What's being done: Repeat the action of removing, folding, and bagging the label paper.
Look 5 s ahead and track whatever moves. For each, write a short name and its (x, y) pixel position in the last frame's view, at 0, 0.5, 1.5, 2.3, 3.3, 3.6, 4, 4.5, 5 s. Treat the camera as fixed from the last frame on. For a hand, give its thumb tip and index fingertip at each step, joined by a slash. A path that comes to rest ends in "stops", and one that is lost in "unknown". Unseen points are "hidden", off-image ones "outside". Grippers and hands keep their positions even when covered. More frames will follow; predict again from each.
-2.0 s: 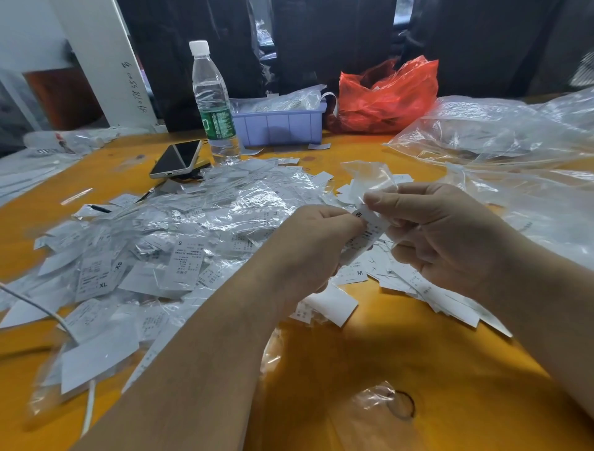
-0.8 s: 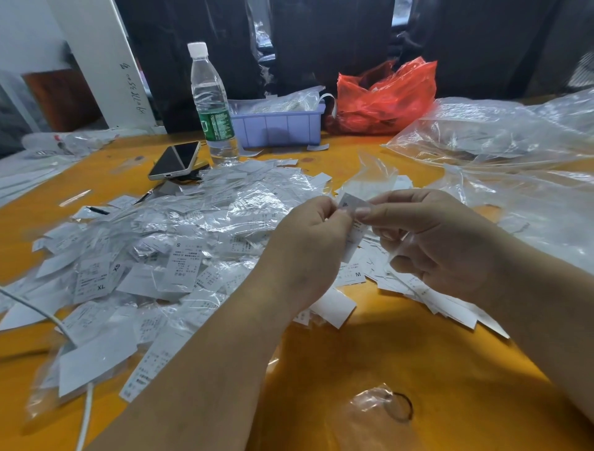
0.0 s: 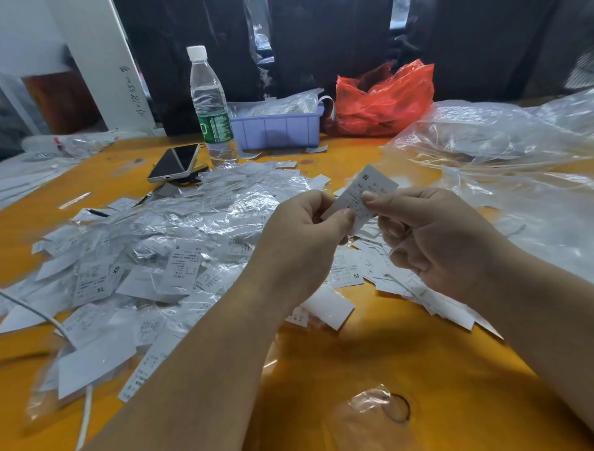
white printed label: (358, 200) (368, 189) (348, 229) hidden hidden hidden hidden hidden hidden
small clear plastic bag: (373, 190) (371, 184) (351, 226) hidden hidden hidden hidden hidden hidden
small clear plastic bag: (370, 420) (370, 420) (370, 420) (383, 436) (356, 335) (357, 321) (384, 241) (398, 231) (410, 223)
left hand: (351, 209)/(356, 220) (351, 204)/(356, 222) (338, 224)/(335, 243) (309, 267)/(304, 259) (337, 256)/(339, 256) (347, 261)/(349, 266) (379, 216)/(357, 252) (389, 224)/(386, 250) (385, 220)/(386, 236)
right hand: (363, 199)/(363, 223) (353, 214)/(345, 237) (367, 215)/(369, 228) (373, 420)/(369, 337) (369, 297)/(357, 285) (358, 319)/(359, 295) (389, 221)/(402, 229) (386, 236)/(375, 212) (396, 223)/(395, 211)

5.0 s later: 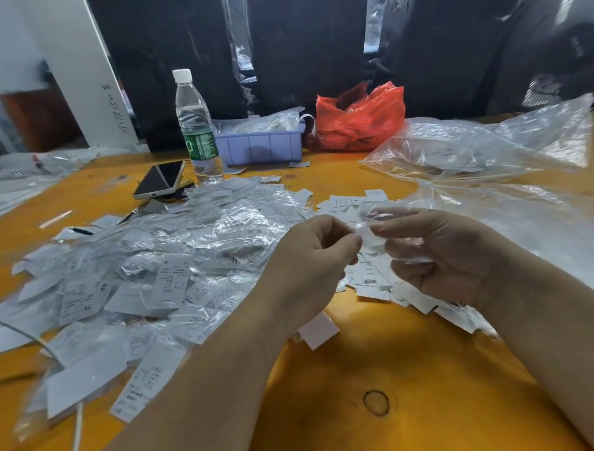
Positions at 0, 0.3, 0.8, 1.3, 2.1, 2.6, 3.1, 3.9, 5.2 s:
small clear plastic bag: (385, 232) (394, 223) (395, 218) (396, 218) (389, 212) (379, 212) (395, 214) (390, 203) (389, 209)
white printed label: hidden hidden hidden (350, 242) (353, 236) (360, 247) (371, 250) (365, 244) (368, 250)
white printed label: hidden hidden hidden (345, 271) (321, 241) (333, 273) (341, 285) (341, 280) (344, 285)
left hand: (361, 231)/(363, 245) (367, 250)/(378, 254) (374, 265)/(377, 275) (327, 217)/(335, 226) (313, 214)/(315, 219) (337, 223)/(352, 253) (366, 231)/(365, 257) (356, 223)/(362, 252) (358, 230)/(363, 254)
right hand: (371, 234)/(370, 222) (373, 225)/(367, 222) (368, 218)/(375, 221) (367, 218)/(378, 228) (361, 238)/(369, 226) (362, 238)/(358, 236) (368, 214)/(368, 222) (377, 218)/(366, 215) (366, 221)/(369, 226)

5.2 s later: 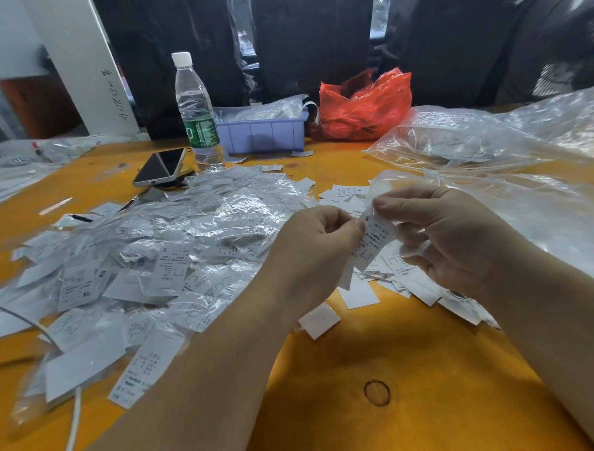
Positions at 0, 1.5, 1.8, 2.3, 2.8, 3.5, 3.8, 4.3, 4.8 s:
small clear plastic bag: (394, 197) (397, 201) (389, 193) (377, 201) (380, 200) (403, 185) (402, 186) (388, 184) (388, 186)
white printed label: (371, 239) (379, 251) (368, 252) (361, 261) (349, 241) (363, 220) (364, 226) (354, 218) (355, 227)
white printed label: (346, 274) (350, 285) (342, 287) (335, 280) (328, 273) (338, 263) (335, 269) (329, 261) (333, 270)
left hand: (361, 218)/(366, 243) (375, 228)/(380, 245) (364, 230)/(365, 250) (357, 236)/(354, 259) (350, 221)/(350, 241) (351, 223)/(356, 240) (358, 228)/(361, 245) (339, 222)/(348, 239) (353, 217)/(361, 240)
right hand: (370, 208)/(373, 214) (364, 211)/(373, 217) (364, 218)/(363, 218) (365, 212)/(359, 221) (363, 229)/(350, 225) (366, 197)/(366, 204) (367, 203)/(365, 206) (365, 215)/(360, 215) (365, 207)/(364, 218)

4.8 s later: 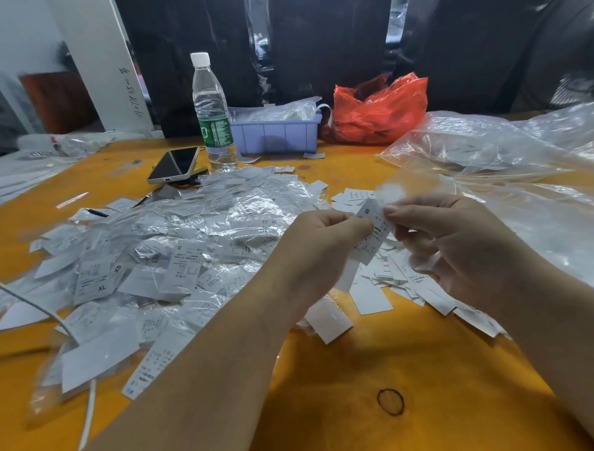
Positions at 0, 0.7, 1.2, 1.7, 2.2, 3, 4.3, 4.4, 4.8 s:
small clear plastic bag: (407, 192) (412, 202) (405, 197) (412, 208) (412, 206) (405, 206) (393, 196) (393, 195) (398, 195)
white printed label: (370, 232) (371, 236) (361, 222) (367, 220) (366, 220) (357, 212) (368, 236) stops
white printed label: (347, 274) (344, 272) (341, 260) (347, 259) (346, 259) (342, 255) (350, 268) stops
left hand: (369, 222)/(376, 245) (370, 215)/(373, 240) (356, 204)/(365, 226) (364, 199)/(373, 222) (363, 199)/(371, 223) (353, 190)/(363, 213) (370, 204)/(375, 233) (372, 202)/(376, 231) (364, 205)/(371, 234)
right hand: (382, 212)/(380, 223) (385, 209)/(400, 229) (388, 214)/(388, 230) (391, 200)/(383, 219) (393, 199)/(375, 216) (387, 206)/(360, 225) (379, 219)/(365, 228) (376, 221)/(359, 230) (379, 216)/(370, 229)

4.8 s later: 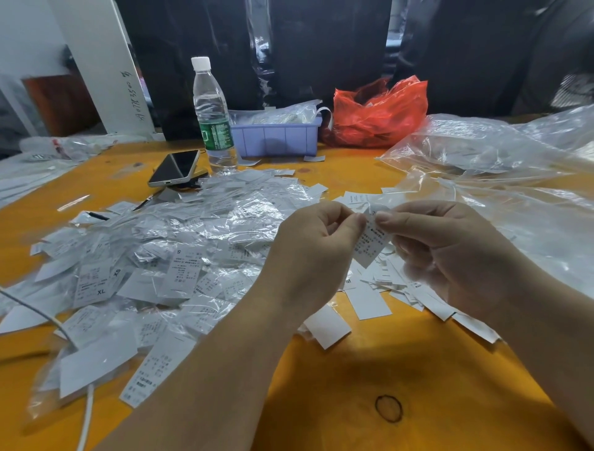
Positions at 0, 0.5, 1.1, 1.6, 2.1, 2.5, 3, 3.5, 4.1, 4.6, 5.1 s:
small clear plastic bag: (396, 201) (386, 212) (386, 221) (379, 199) (362, 191) (351, 191) (357, 192) (359, 205) (316, 238) hidden hidden
white printed label: (369, 241) (369, 236) (372, 240) (368, 221) (362, 215) (358, 210) (363, 201) (360, 206) hidden hidden hidden
white printed label: (350, 274) (351, 274) (353, 275) (342, 260) (344, 259) (341, 259) (347, 260) (344, 256) hidden hidden hidden
left hand: (362, 210)/(370, 239) (362, 209)/(368, 232) (373, 219)/(375, 231) (362, 208)/(360, 217) (358, 206)/(361, 222) (355, 210)/(358, 220) (361, 208)/(366, 224) (356, 214)/(359, 224) (311, 223)/(312, 228) (328, 249)/(318, 224) (401, 230)/(393, 249)
right hand: (377, 222)/(368, 235) (373, 232)/(354, 239) (363, 248)/(382, 270) (363, 247)/(351, 248) (368, 239)/(359, 246) (366, 241)/(356, 239) (371, 222)/(362, 230) (371, 228)/(368, 247) (338, 267)/(343, 241) (357, 243)/(362, 218) (397, 195)/(373, 219)

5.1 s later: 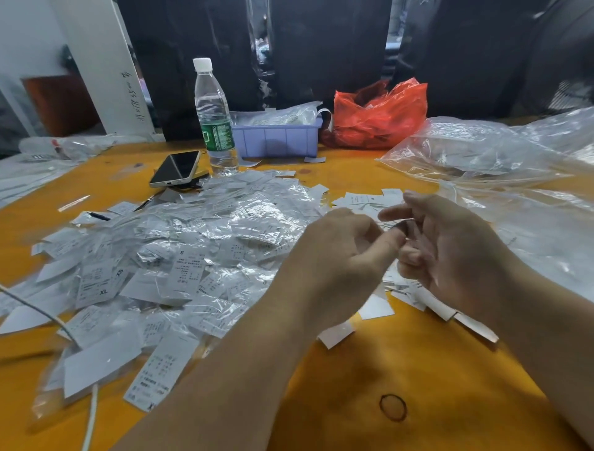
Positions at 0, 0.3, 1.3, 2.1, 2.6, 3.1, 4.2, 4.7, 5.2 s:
white printed label: hidden hidden (351, 248) (366, 266) (347, 234) hidden (367, 248) (351, 211) (364, 210)
small clear plastic bag: (417, 242) (408, 248) (388, 212) (390, 211) (411, 198) (407, 199) (419, 194) stops
left hand: (404, 230)/(396, 249) (446, 273)/(432, 276) (346, 223)/(364, 217) (378, 226)/(376, 238) (360, 233)/(362, 211) (352, 215)/(368, 236) (360, 233)/(370, 221) (357, 216)/(354, 214) (359, 228)/(373, 221)
right hand: (399, 196)/(375, 219) (394, 190)/(368, 218) (390, 230)/(388, 233) (394, 219)/(393, 215) (394, 213)/(396, 214) (390, 222)/(393, 225) (398, 207)/(398, 214) (394, 207)/(394, 213) (394, 208)/(392, 210)

